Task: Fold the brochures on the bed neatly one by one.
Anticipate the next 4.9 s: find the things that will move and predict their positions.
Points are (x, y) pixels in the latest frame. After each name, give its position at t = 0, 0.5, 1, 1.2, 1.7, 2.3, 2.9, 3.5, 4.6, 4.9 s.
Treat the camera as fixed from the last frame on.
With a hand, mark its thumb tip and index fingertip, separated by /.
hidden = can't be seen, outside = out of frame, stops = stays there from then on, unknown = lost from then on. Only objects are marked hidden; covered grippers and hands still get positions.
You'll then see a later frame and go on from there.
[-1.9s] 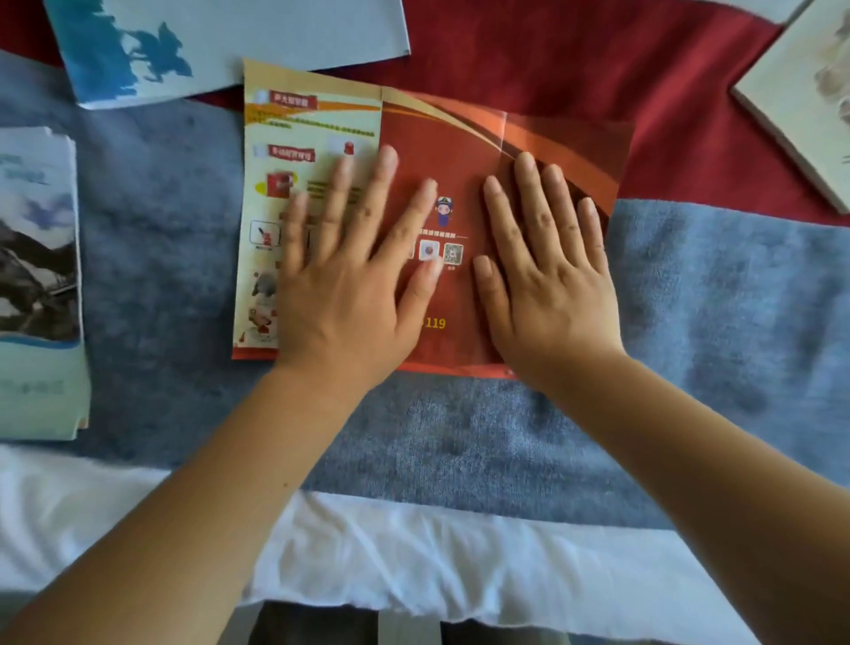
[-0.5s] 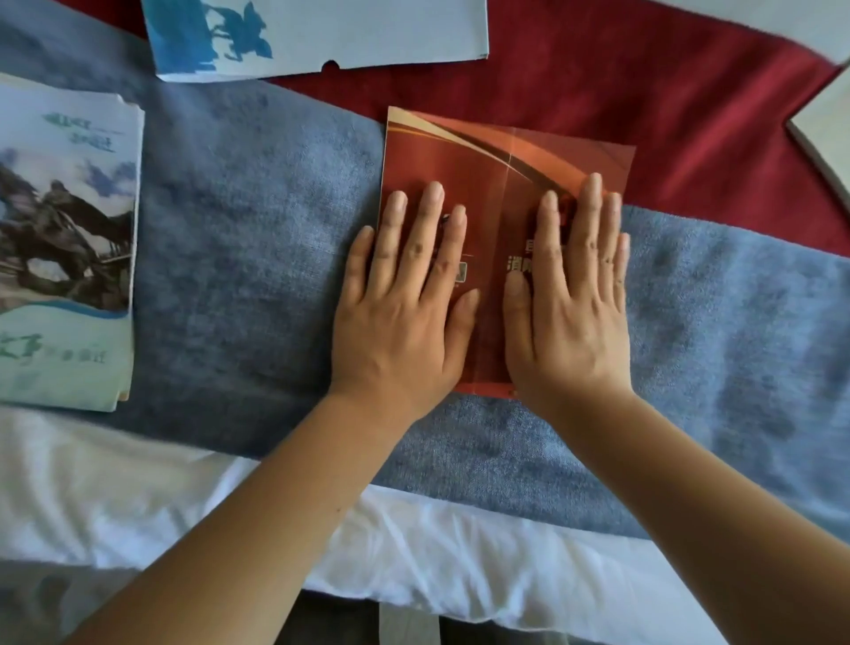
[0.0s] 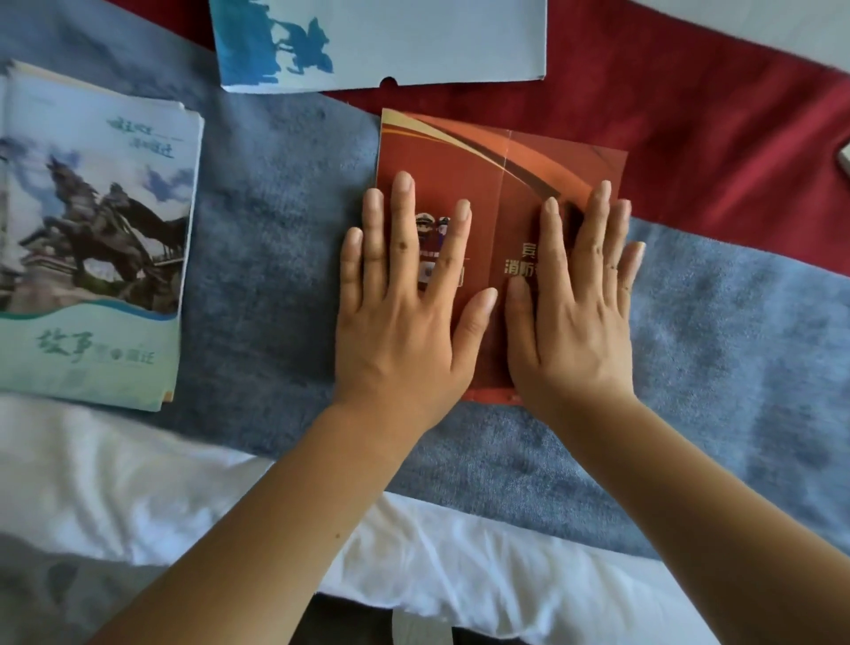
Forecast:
red folding brochure: (491, 266) (491, 259) (481, 266) (476, 264) (440, 246) (409, 259) (343, 259) (84, 247) (128, 257) (128, 257)
left hand: (485, 285)/(454, 200) (503, 226)/(443, 137) (515, 245)/(453, 151) (519, 236)/(439, 147) (417, 202)/(366, 66) (380, 186)/(274, 76) (370, 269)/(348, 195) (64, 245)/(83, 189) (281, 236)/(250, 128) (515, 115)/outside
right hand: (523, 273)/(563, 200) (520, 233)/(543, 159) (507, 248)/(533, 180) (512, 235)/(547, 183) (453, 214)/(517, 121) (409, 190)/(403, 148) (387, 287)/(385, 211) (149, 298)/(119, 210) (408, 251)/(438, 126) (738, 217)/(844, 112)

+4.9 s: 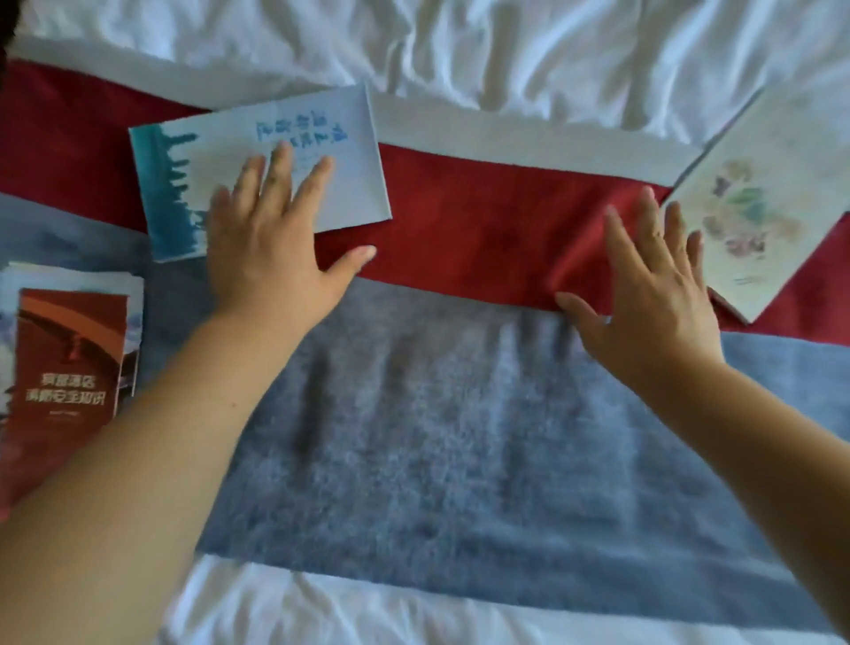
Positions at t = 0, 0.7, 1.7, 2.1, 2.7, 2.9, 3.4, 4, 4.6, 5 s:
white sleeve with teal skyline: (263, 173) (356, 212) (417, 273) (428, 385) (404, 364) (405, 365) (403, 366) (404, 366) (414, 363) (388, 350)
cream booklet with food pictures: (764, 202) (635, 239) (550, 348) (564, 349) (558, 359) (547, 366) (537, 383) (521, 375) (491, 305) (491, 292)
left hand: (370, 247)/(318, 160) (480, 237)/(444, 165) (480, 357)/(456, 229) (485, 462)/(418, 345) (457, 416)/(390, 355) (453, 421)/(390, 359) (456, 421)/(392, 356) (464, 424)/(390, 352) (451, 430)/(409, 357) (377, 408)/(371, 345)
right hand: (568, 292)/(618, 209) (609, 326)/(571, 253) (494, 471)/(514, 391) (516, 447)/(568, 371) (587, 414)/(654, 369) (591, 416)/(650, 373) (566, 443)/(635, 397) (548, 427)/(600, 375) (468, 407)/(501, 352) (437, 411)/(464, 345)

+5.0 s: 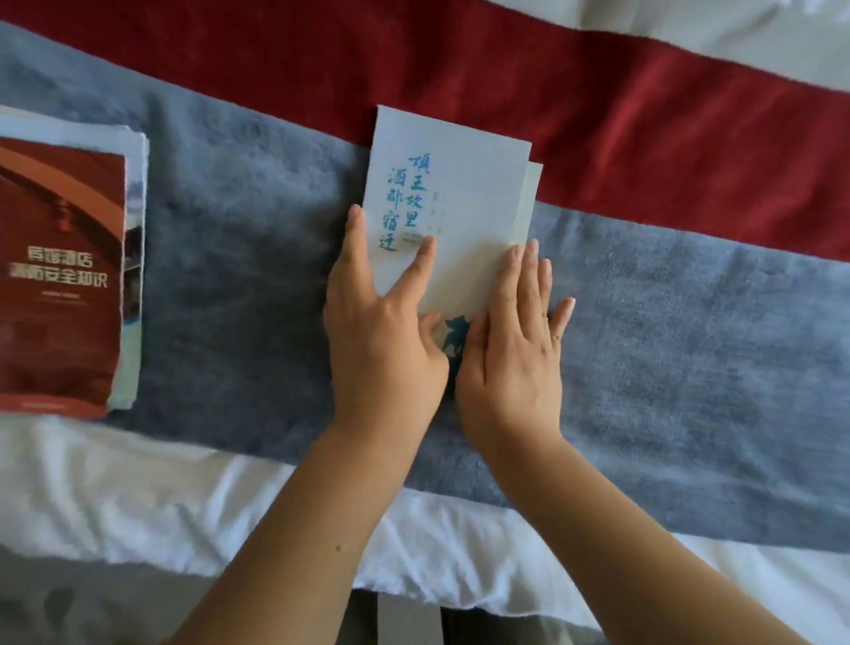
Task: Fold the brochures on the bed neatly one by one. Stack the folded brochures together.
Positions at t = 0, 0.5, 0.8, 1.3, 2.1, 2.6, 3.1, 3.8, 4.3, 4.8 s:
red folding brochure: (56, 277) (56, 277) (56, 277) hidden hidden hidden (208, 389) (50, 253) hidden hidden
white sleeve with teal skyline: (438, 250) (22, 227) (25, 247) (87, 240) (58, 246) (120, 251) (169, 239) outside hidden hidden
cream booklet with food pictures: (526, 213) (127, 174) (109, 187) (155, 194) (118, 188) (177, 176) (228, 178) outside hidden hidden
left hand: (423, 314)/(422, 240) (71, 288)/outside (51, 290)/outside (43, 303)/(38, 222) (17, 281)/(5, 211) (73, 263)/(61, 228) (162, 263)/(148, 215) outside unknown
right hand: (491, 320)/(527, 249) (124, 313)/(134, 227) (115, 331)/(108, 237) (142, 330)/(122, 222) (112, 294)/(159, 219) (164, 269)/(198, 192) (195, 272)/(201, 196) outside unknown

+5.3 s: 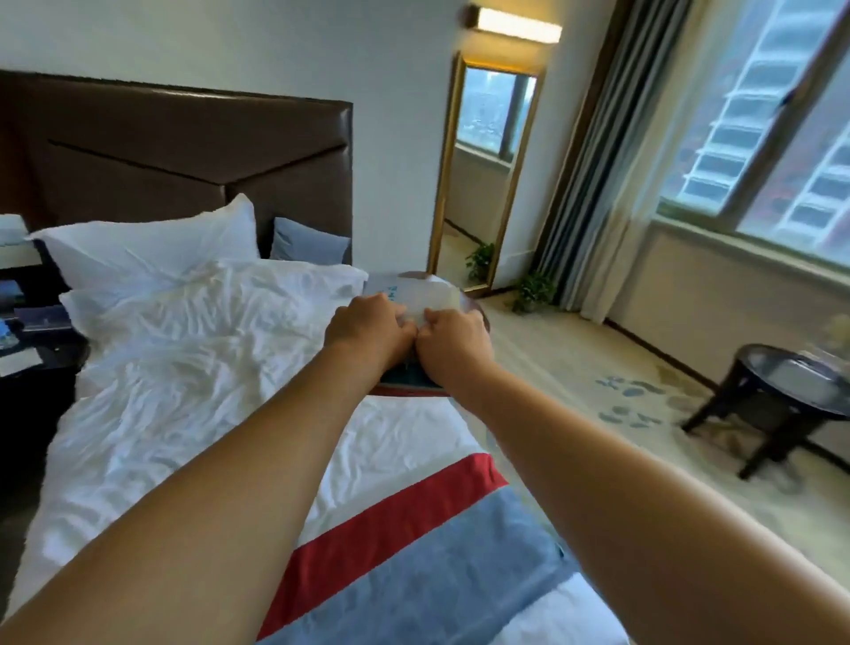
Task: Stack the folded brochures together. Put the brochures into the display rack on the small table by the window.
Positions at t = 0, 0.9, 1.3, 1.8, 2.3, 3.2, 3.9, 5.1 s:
red folding brochure: (408, 392) outside outside outside outside outside hidden hidden
white sleeve with teal skyline: (412, 322) outside outside outside outside outside (827, 353) (805, 376)
cream booklet with food pictures: (531, 360) outside outside outside outside outside outside (818, 387)
left hand: (412, 311)/(397, 307) outside outside outside outside outside (811, 349)/(830, 355) (798, 369)/(810, 367)
right hand: (424, 329)/(422, 328) outside outside outside outside outside (832, 359)/(841, 357) (816, 385)/(818, 381)

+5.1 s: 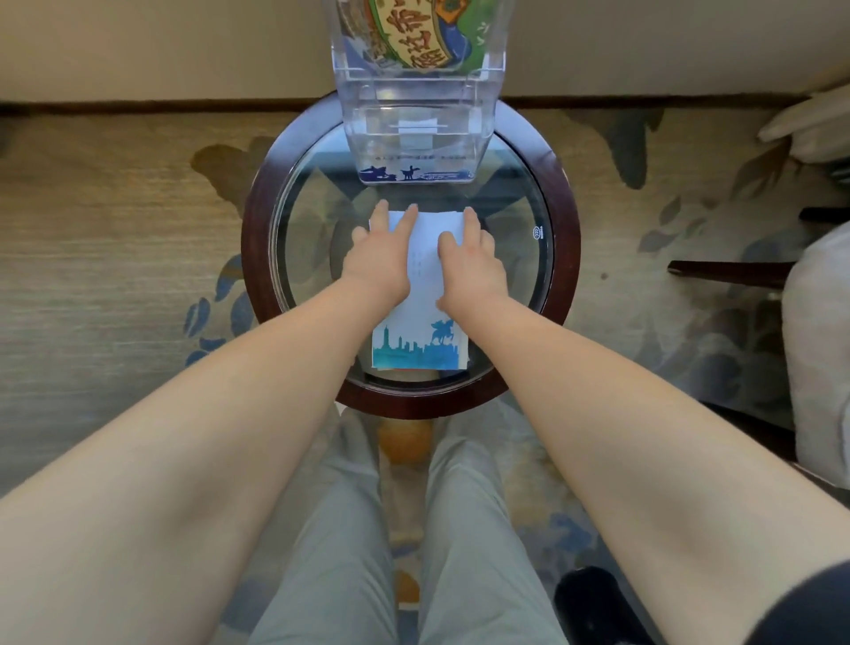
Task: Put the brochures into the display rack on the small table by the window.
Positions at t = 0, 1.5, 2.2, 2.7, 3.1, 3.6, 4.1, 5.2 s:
white sleeve with teal skyline: (420, 290) outside outside outside (436, 76) (429, 74) outside outside
cream booklet with food pictures: (464, 343) hidden hidden hidden hidden hidden outside outside
stack of brochures with horse statue cover: hidden (382, 309) (382, 309) (382, 309) (382, 309) (382, 309) (387, 327) (399, 358)
left hand: (392, 278)/(406, 201) outside outside (381, 31)/outside (395, 105)/outside (402, 109)/outside (386, 288)/(367, 213) (413, 262)/(431, 206)
right hand: (455, 299)/(449, 246) outside outside outside (479, 27)/outside (457, 95)/outside (468, 278)/(478, 202) (462, 273)/(446, 234)

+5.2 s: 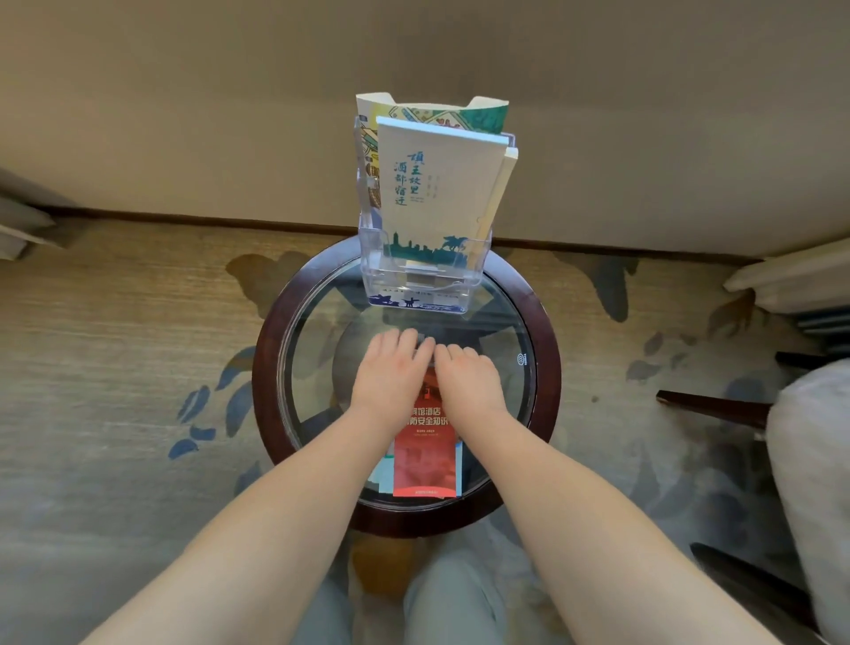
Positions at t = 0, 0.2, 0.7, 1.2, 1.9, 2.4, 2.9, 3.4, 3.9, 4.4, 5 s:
red folding brochure: (426, 432) (428, 430) (430, 373) (423, 219) (436, 251) (415, 205) (416, 241) (410, 236) (422, 239) (425, 237) (427, 250)
left hand: (407, 376)/(428, 329) (416, 381)/(429, 331) (420, 360)/(403, 285) (369, 206)/(387, 147) (410, 274)/(413, 162) (393, 234)/(360, 92) (456, 261)/(417, 236) (437, 312)/(428, 247) (417, 320)/(407, 246) (416, 263)/(394, 176) (402, 270)/(391, 177)
right hand: (452, 389)/(439, 353) (449, 379)/(440, 357) (440, 344)/(433, 319) (466, 213)/(438, 179) (447, 232)/(435, 203) (448, 190)/(436, 149) (457, 250)/(446, 217) (439, 256)/(431, 186) (460, 257)/(438, 172) (447, 260)/(426, 166) (471, 289)/(468, 188)

